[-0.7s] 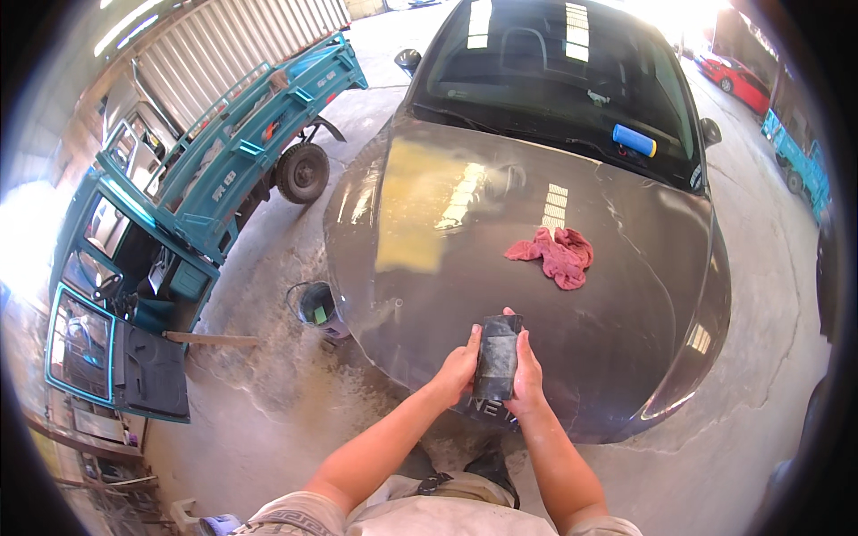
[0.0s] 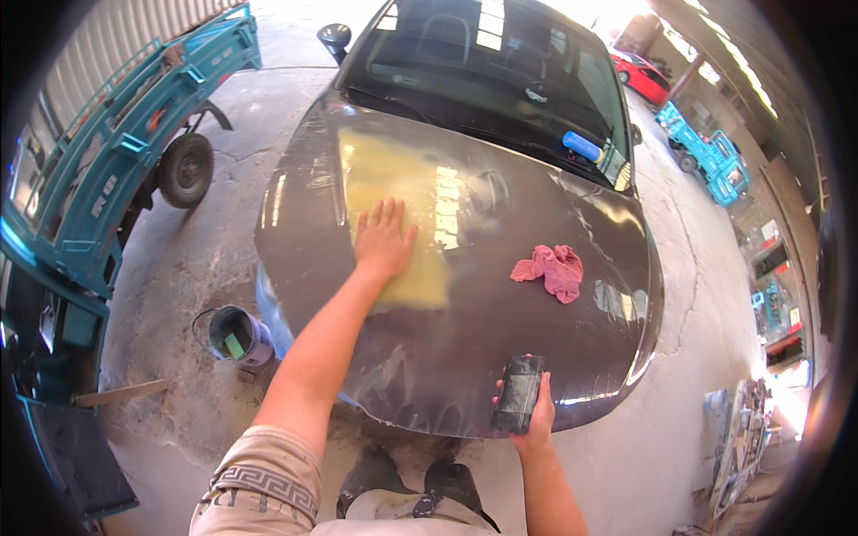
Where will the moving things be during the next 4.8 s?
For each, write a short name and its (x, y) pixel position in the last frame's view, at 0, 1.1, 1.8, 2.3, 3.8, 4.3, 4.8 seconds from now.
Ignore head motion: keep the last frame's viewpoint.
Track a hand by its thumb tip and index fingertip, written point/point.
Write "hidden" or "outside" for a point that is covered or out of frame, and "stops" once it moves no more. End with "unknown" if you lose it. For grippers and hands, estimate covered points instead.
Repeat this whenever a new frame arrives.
black sanding block: (519, 394) (534, 430) (536, 391) (452, 306) (418, 321) (399, 315) (391, 297)
left hand: (415, 230)/(401, 202) (406, 203)/(387, 180) (405, 266)/(386, 238) (308, 251)/(288, 233) unknown
right hand: (551, 373)/(529, 358) (568, 415)/(542, 404) (552, 373)/(541, 358) (442, 297)/(460, 281) (413, 305)/(399, 271) (395, 299)/(381, 267) (391, 276)/(381, 242)

